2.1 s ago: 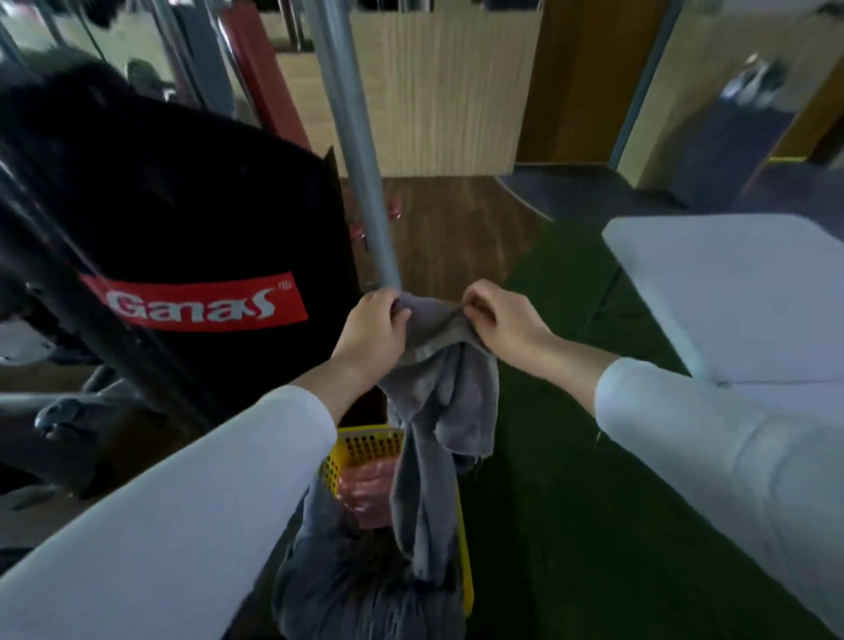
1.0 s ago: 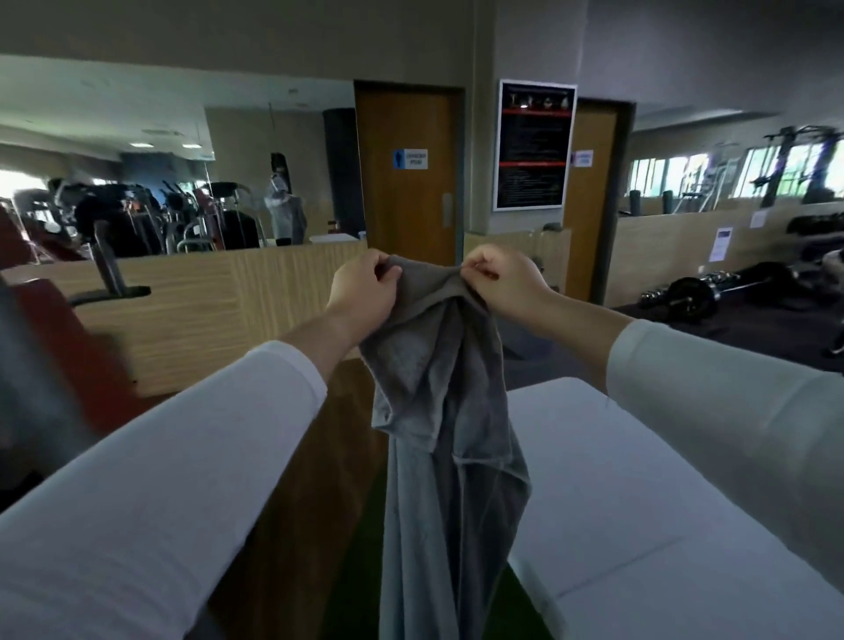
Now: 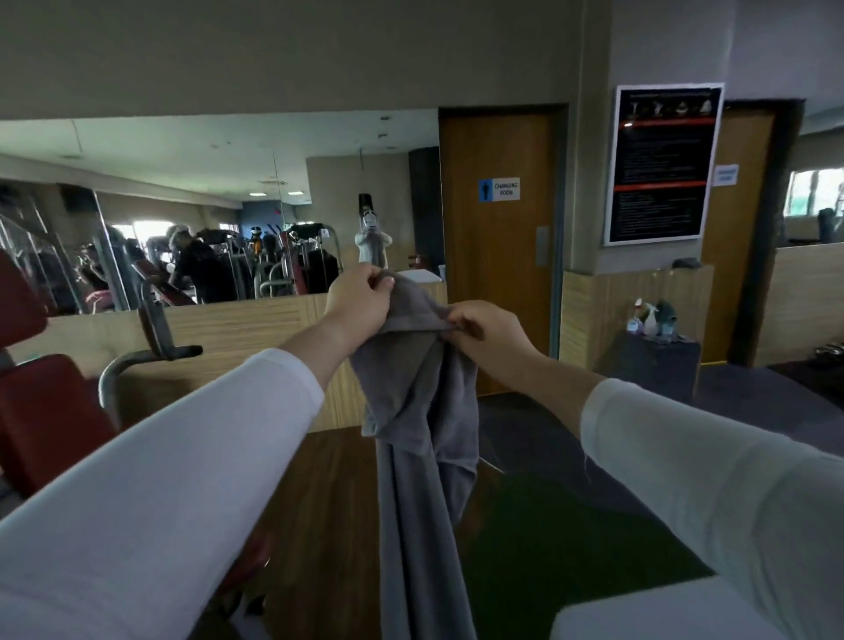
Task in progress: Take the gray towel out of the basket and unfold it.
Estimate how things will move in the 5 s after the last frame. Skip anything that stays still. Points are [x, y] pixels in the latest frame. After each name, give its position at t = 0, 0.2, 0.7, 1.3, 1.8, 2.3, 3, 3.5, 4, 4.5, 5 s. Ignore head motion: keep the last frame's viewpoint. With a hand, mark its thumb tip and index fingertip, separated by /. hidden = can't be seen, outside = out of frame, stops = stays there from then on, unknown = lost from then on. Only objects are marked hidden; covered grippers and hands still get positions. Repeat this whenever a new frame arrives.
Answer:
gray towel: [419, 442] [412, 401] [459, 359] [455, 339] [439, 342] [455, 335] [516, 317] [578, 320] [651, 346] [752, 443] outside
left hand: [386, 274]/[386, 274] [392, 279]/[393, 281] [424, 262]/[425, 279] [433, 269]/[435, 277] [416, 257]/[404, 265] [418, 249]/[409, 258] [477, 229]/[478, 234] [547, 235]/[546, 239] [614, 233]/[612, 239] [740, 298]/[731, 303] outside
right hand: [445, 334]/[440, 331] [446, 300]/[440, 307] [438, 268]/[439, 275] [447, 266]/[454, 271] [493, 254]/[498, 264] [554, 254]/[548, 263] [632, 234]/[630, 239] [739, 227]/[732, 228] outside outside outside

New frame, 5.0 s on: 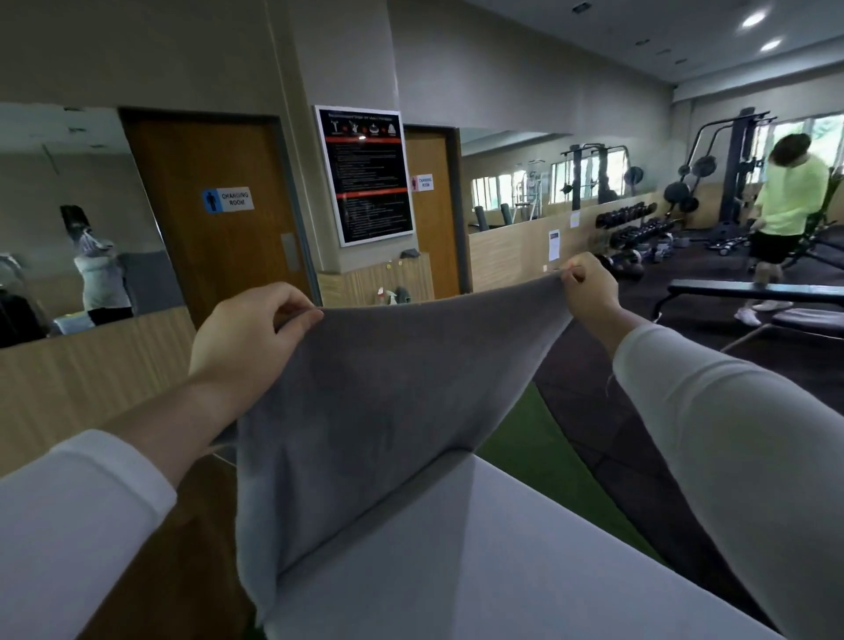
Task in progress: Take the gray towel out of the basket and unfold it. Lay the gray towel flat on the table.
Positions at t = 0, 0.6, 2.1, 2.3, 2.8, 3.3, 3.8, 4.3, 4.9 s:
gray towel: [382, 402] [597, 509] outside outside outside outside outside outside outside
left hand: [316, 308]/[316, 310] [605, 429]/[599, 431] unknown
right hand: [570, 274]/[563, 275] outside/[830, 309] outside outside outside outside outside unknown

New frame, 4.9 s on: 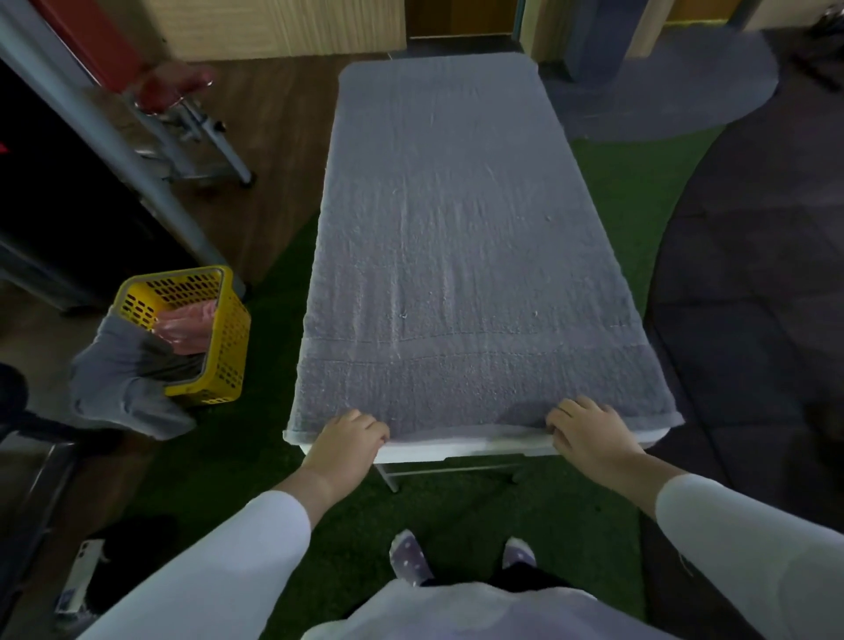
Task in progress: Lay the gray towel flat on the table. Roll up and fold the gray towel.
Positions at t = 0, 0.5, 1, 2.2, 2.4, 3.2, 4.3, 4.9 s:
gray towel: [455, 205] [472, 202] [498, 210] [495, 211] [482, 207] [447, 215] [467, 196] [475, 200]
left hand: [385, 435]/[392, 430] [457, 424]/[460, 412] [484, 422]/[488, 396] [457, 430]/[463, 396] [385, 435]/[395, 404] [299, 411]/[305, 390] [399, 396]/[403, 380] [457, 396]/[463, 383]
right hand: [552, 429]/[544, 420] [549, 403]/[552, 408] [598, 417]/[585, 411] [555, 438]/[518, 407] [545, 434]/[515, 405] [526, 439]/[515, 405] [597, 381]/[593, 376] [676, 392]/[665, 393]

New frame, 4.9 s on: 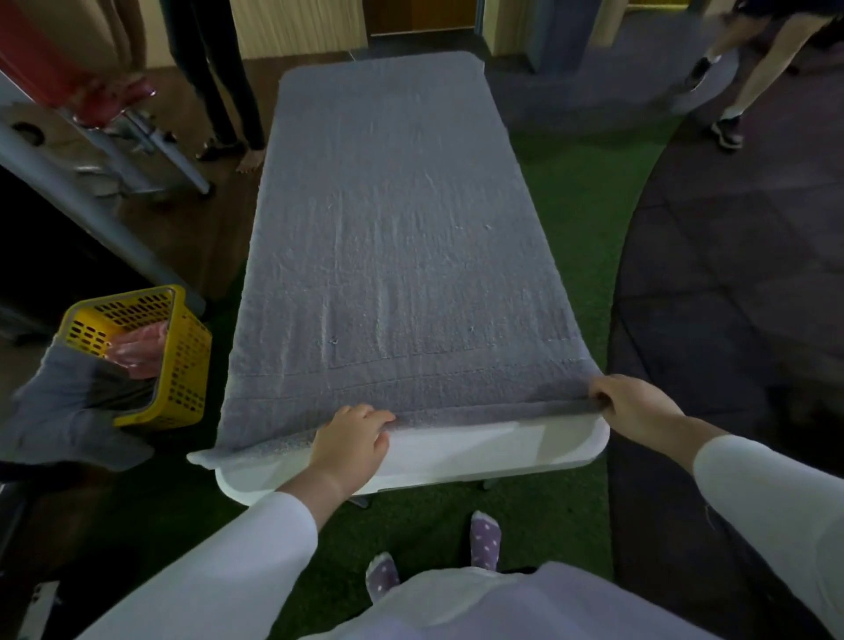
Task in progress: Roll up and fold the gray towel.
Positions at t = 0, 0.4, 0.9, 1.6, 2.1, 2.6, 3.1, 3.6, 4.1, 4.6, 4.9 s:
gray towel: [393, 218] [392, 220] [383, 226] [366, 236] [374, 234] [387, 225] [388, 220] [388, 214] [386, 207] [389, 201] [389, 200]
left hand: [384, 427]/[394, 410] [378, 428]/[389, 410] [275, 444]/[282, 426] [198, 434]/[207, 405] [284, 440]/[297, 412] [269, 411]/[272, 402] [281, 401]/[290, 389] [285, 386]/[288, 372] [300, 374]/[297, 352] [285, 347]/[288, 340] [303, 361]/[305, 333]
right hand: [609, 407]/[597, 409] [552, 393]/[543, 380] [470, 423]/[458, 401] [461, 436]/[457, 400] [547, 423]/[544, 395] [559, 368]/[560, 361] [547, 369]/[540, 364] [535, 366]/[532, 347] [519, 345]/[514, 323] [527, 315]/[517, 303] [505, 323]/[503, 308]

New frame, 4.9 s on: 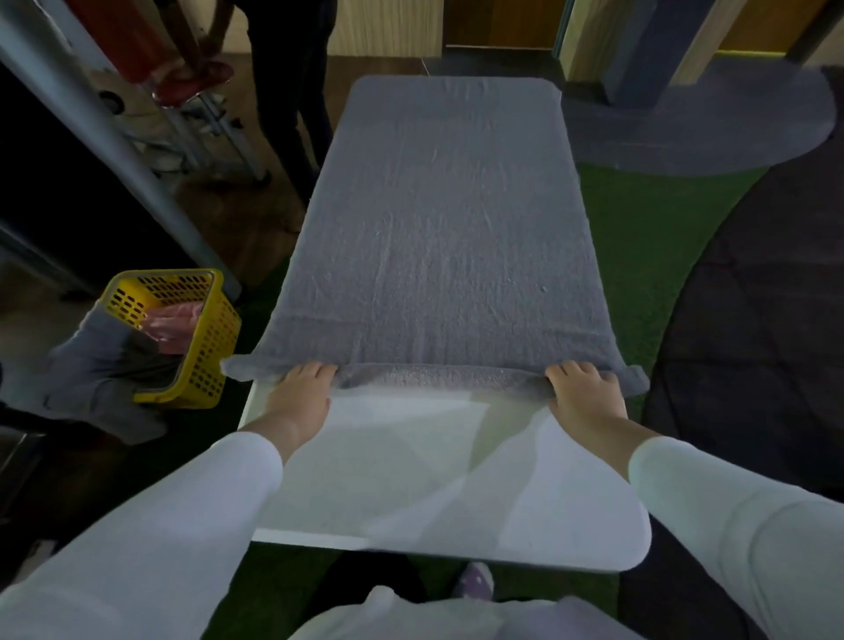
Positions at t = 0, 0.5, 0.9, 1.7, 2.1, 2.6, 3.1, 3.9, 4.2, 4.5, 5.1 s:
gray towel: [446, 238] [440, 225] [437, 222] [439, 232] [439, 234] [434, 247] [436, 239] [437, 264] [438, 253] [438, 258] [438, 272]
left hand: [326, 392]/[333, 361] [326, 357]/[330, 345] [334, 351]/[331, 351] [341, 365]/[344, 364] [356, 367]/[356, 350] [339, 370]/[330, 374] [343, 365]/[340, 358] [345, 385]/[342, 383] [344, 351]/[346, 347] [344, 370]/[352, 352] [352, 390]/[354, 352]
right hand: [550, 392]/[550, 373] [547, 371]/[540, 353] [537, 365]/[541, 369] [535, 374]/[543, 361] [547, 386]/[545, 362] [550, 395]/[558, 398] [547, 375]/[543, 370] [534, 397]/[539, 395] [546, 370]/[542, 351] [537, 392]/[536, 368] [538, 403]/[543, 369]

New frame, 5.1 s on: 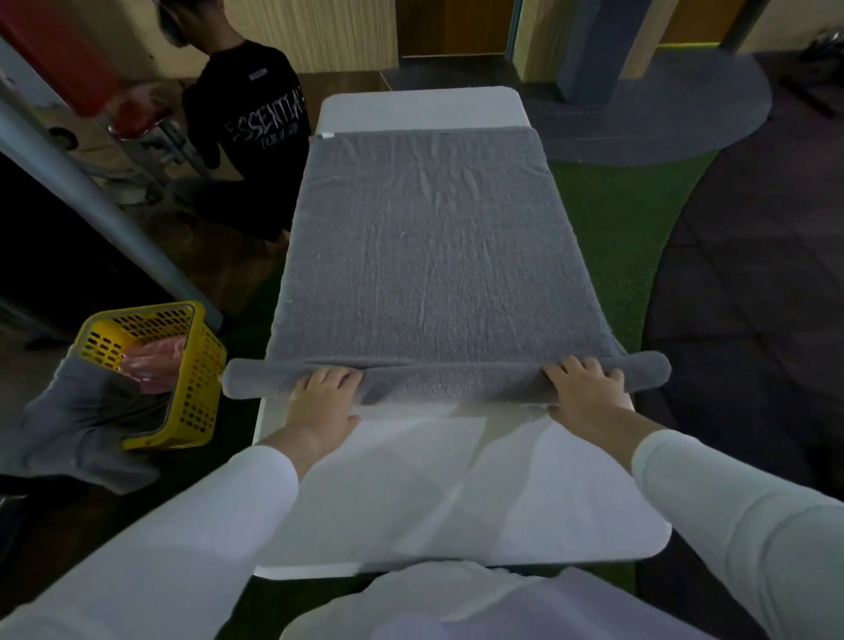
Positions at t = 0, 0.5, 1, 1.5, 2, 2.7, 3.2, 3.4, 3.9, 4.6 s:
gray towel: [435, 284] [438, 298] [437, 315] [441, 312] [438, 320] [440, 332] [443, 345] [443, 358] [441, 362] [447, 380]
left hand: [362, 411]/[359, 372] [353, 379]/[352, 376] [371, 430]/[365, 419] [366, 417]/[362, 395] [371, 420]/[360, 383] [358, 422]/[353, 383] [373, 416]/[359, 384] [369, 439]/[356, 421] [374, 434]/[365, 392] [362, 436]/[361, 396]
right hand: [548, 403]/[548, 368] [556, 384]/[555, 357] [547, 417]/[551, 407] [547, 415]/[540, 384] [537, 419]/[539, 379] [538, 421]/[538, 384] [542, 404]/[549, 382] [549, 439]/[545, 403] [540, 431]/[549, 392] [545, 435]/[542, 396]

